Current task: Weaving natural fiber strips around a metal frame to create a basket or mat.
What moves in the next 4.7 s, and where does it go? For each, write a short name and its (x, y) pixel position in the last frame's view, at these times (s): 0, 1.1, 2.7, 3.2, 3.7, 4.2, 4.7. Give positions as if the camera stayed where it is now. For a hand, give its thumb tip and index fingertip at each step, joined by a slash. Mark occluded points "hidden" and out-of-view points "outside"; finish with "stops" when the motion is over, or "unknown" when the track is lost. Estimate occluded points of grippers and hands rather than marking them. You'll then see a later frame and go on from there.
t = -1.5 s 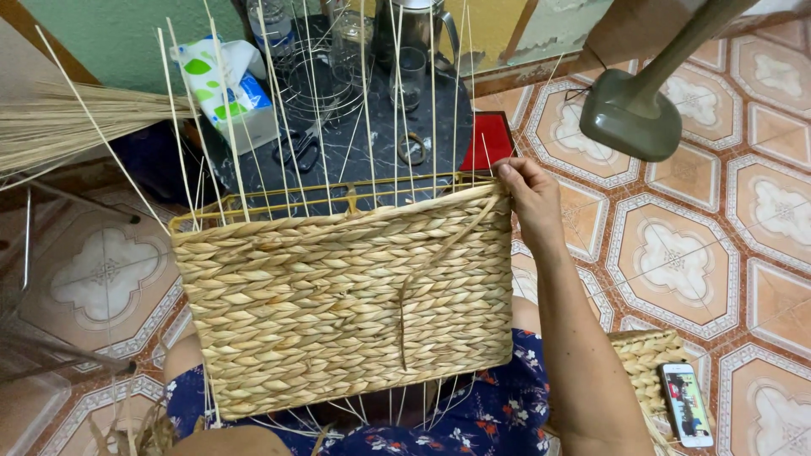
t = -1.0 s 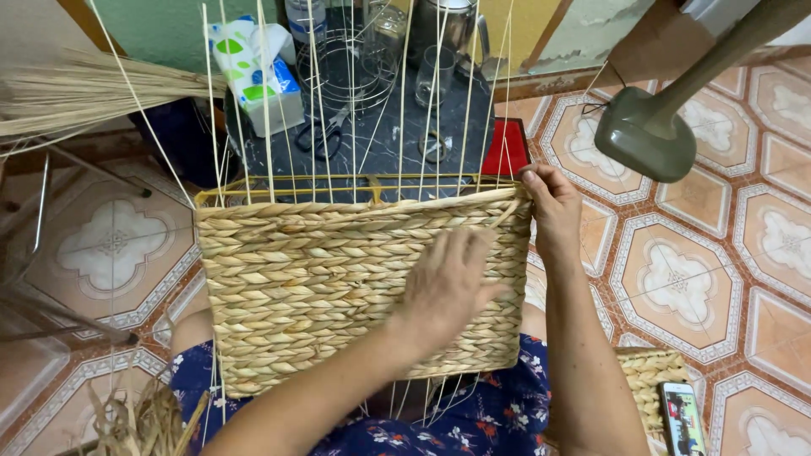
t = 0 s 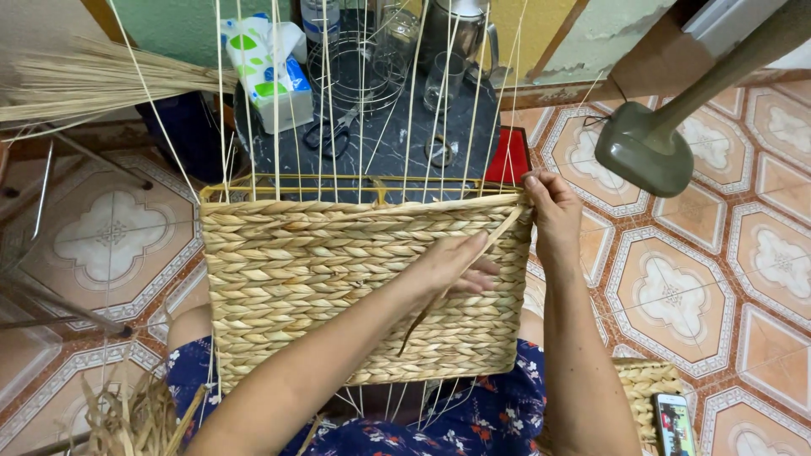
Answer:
woven basket on yellow metal frame: (361, 286) (364, 292) (400, 267) (352, 279) stops
short fiber strip with dark tip: (459, 276) (462, 268) (414, 293) (414, 293) (414, 293) (414, 293) (399, 242)
long tan fiber strip: hidden hidden outside (356, 236) (355, 226) (366, 240) (460, 187)
left hand: (481, 233)/(490, 241) (448, 287)/(448, 277) outside (503, 203)/(507, 186) (509, 194)/(502, 191) (506, 215)/(498, 195) (471, 182)/(461, 183)
right hand: (532, 179)/(527, 178) (529, 193)/(529, 183) (544, 193)/(545, 190) (526, 180)/(525, 179) (527, 207)/(528, 203) (512, 170)/(510, 171) (526, 168)/(518, 170)

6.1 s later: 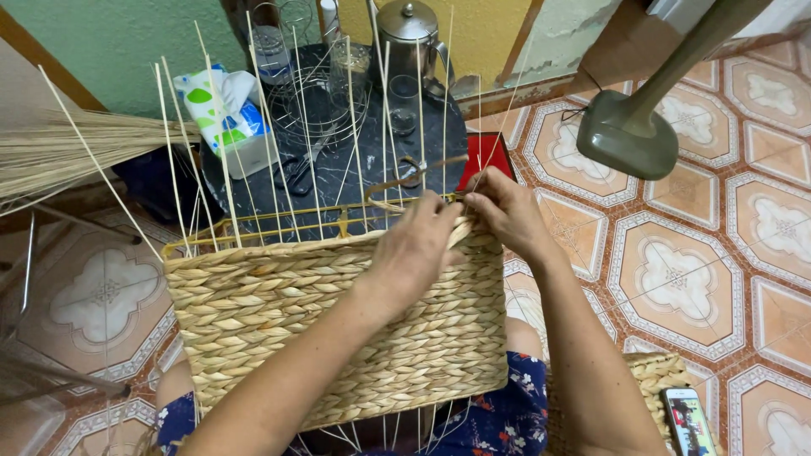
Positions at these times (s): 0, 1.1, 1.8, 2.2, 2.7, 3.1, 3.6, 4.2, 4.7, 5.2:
long tan fiber strip: (456, 233) (280, 99) (281, 279) (313, 269) (313, 269) (313, 269) (307, 273) (295, 202) (464, 91) (304, 225)
left hand: (445, 243)/(443, 210) (433, 200)/(444, 191) (410, 222)/(397, 206) (502, 393)/(544, 370) (524, 455)/(552, 407) (483, 433)/(489, 373) (438, 252)/(427, 221) (416, 215)/(422, 213) (433, 187)/(431, 196) (403, 221)/(403, 208)
right hand: (469, 195)/(470, 193) (462, 198)/(464, 194) (447, 206)/(449, 200) (522, 174)/(511, 173) (533, 198)/(526, 195) (537, 198)/(529, 197) (534, 201)/(525, 199) (434, 214)/(438, 206) (451, 201)/(450, 199) (431, 218)/(432, 213)

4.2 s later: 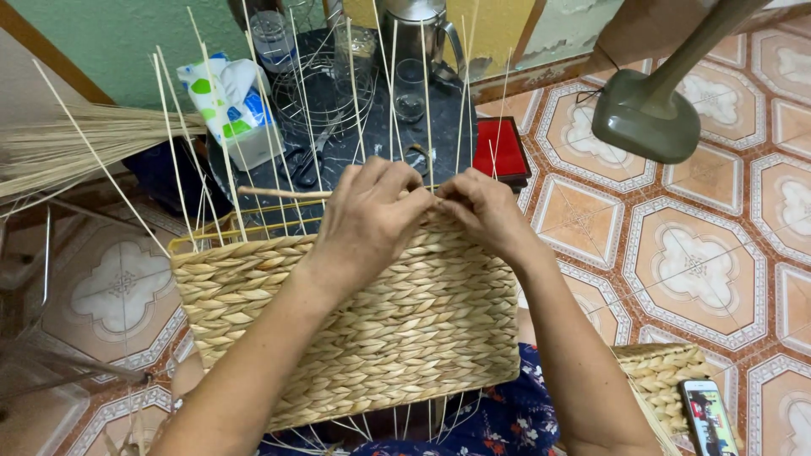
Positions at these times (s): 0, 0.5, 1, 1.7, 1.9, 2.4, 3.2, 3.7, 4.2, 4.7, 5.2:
long tan fiber strip: (298, 194) (471, 77) (307, 216) (411, 227) (398, 208) (302, 200) (246, 221) (391, 226) (372, 170) (393, 241) (366, 270)
left hand: (421, 207)/(427, 204) (439, 177)/(437, 186) (408, 212)/(408, 199) (393, 246)/(409, 220) (376, 223)/(370, 208) (416, 191)/(426, 190) (364, 216)/(350, 205) (384, 234)/(381, 215) (395, 204)/(389, 206) (413, 242)/(421, 230) (362, 233)/(345, 222)
right hand: (439, 205)/(444, 197) (458, 192)/(456, 190) (437, 209)/(438, 204) (450, 201)/(439, 194) (424, 213)/(425, 203) (438, 200)/(441, 200) (424, 202)/(426, 198) (413, 223)/(404, 201) (413, 207)/(412, 196) (408, 205)/(413, 203) (414, 201)/(416, 196)

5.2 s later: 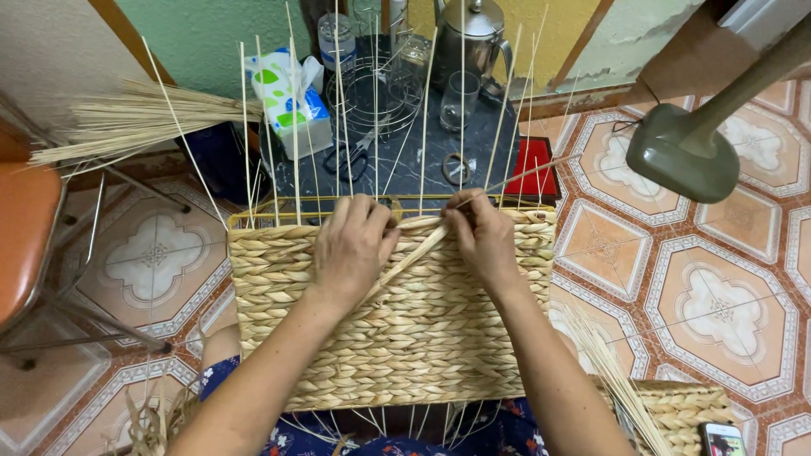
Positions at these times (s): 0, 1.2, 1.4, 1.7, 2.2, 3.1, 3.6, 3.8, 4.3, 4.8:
woven basket on yellow metal frame: (393, 312) (414, 287) (408, 297) (414, 294) (413, 300) (390, 315) stops
long tan fiber strip: (399, 269) (373, 306) (373, 306) (373, 306) (373, 306) (373, 306) (373, 306) (373, 306) hidden hidden
long pale fiber strip: hidden hidden hidden outside outside (169, 287) (270, 279) (264, 272) (245, 316) (331, 270)
left hand: (398, 233)/(384, 221) outside outside outside (97, 425)/(98, 412) (352, 247)/(365, 237) (437, 222)/(430, 216) (441, 228)/(430, 217) (436, 269)/(421, 232) (395, 225)/(389, 224)
right hand: (451, 207)/(453, 202) (491, 291)/(484, 280) (493, 302)/(481, 286) (491, 296)/(486, 287) (479, 300)/(475, 293) (484, 261)/(485, 240) (460, 231)/(463, 228) (454, 244)/(458, 239) (437, 196)/(445, 194) (420, 228)/(421, 211)

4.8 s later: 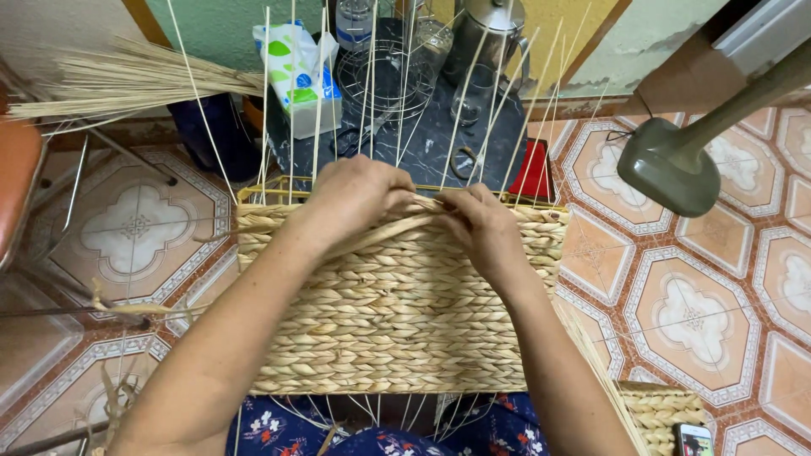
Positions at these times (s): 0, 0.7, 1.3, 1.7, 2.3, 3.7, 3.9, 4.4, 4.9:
long pale fiber strip: (348, 247) (266, 311) (401, 246) (313, 232) (262, 281) (282, 208) (158, 178) (349, 312) (260, 293)
left hand: (417, 207)/(409, 206) (422, 204)/(420, 175) (415, 218)/(418, 190) (432, 259)/(416, 220) (411, 223)/(410, 208) (384, 218)/(379, 195) (417, 214)/(411, 196) (422, 219)/(420, 206) (429, 221)/(426, 208)
right hand: (440, 212)/(443, 196) (449, 198)/(454, 191) (438, 206)/(438, 202) (445, 198)/(452, 193) (457, 194)/(451, 187) (447, 220)/(426, 205) (448, 224)/(436, 207) (432, 187)/(424, 188) (435, 216)/(433, 221)

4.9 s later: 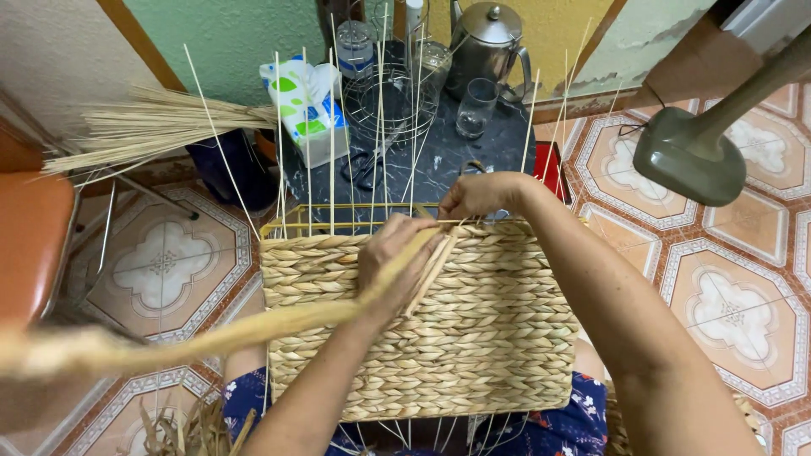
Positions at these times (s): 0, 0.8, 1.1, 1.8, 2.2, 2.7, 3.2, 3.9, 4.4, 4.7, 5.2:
long pale fiber strip: (279, 323) (393, 189) (398, 188) (433, 225) (437, 227) (423, 216) (426, 217) (423, 225) (345, 277) (205, 372) (269, 259)
left hand: (438, 238)/(434, 226) (437, 245)/(431, 234) (437, 237)/(429, 233) (441, 242)/(433, 227) (435, 234)/(433, 227) (413, 243)/(413, 227) (425, 235)/(414, 232) (428, 228)/(419, 227) (249, 303)/(255, 333) (63, 421)/(61, 383) (389, 245)/(374, 213)
right hand: (444, 231)/(442, 235) (441, 233)/(432, 234) (449, 220)/(438, 222) (442, 224)/(432, 226) (437, 225)/(432, 228) (447, 215)/(441, 216) (436, 225)/(432, 229) (437, 228)/(433, 229) (438, 225)/(434, 225) (438, 209)/(430, 206) (476, 195)/(468, 183)

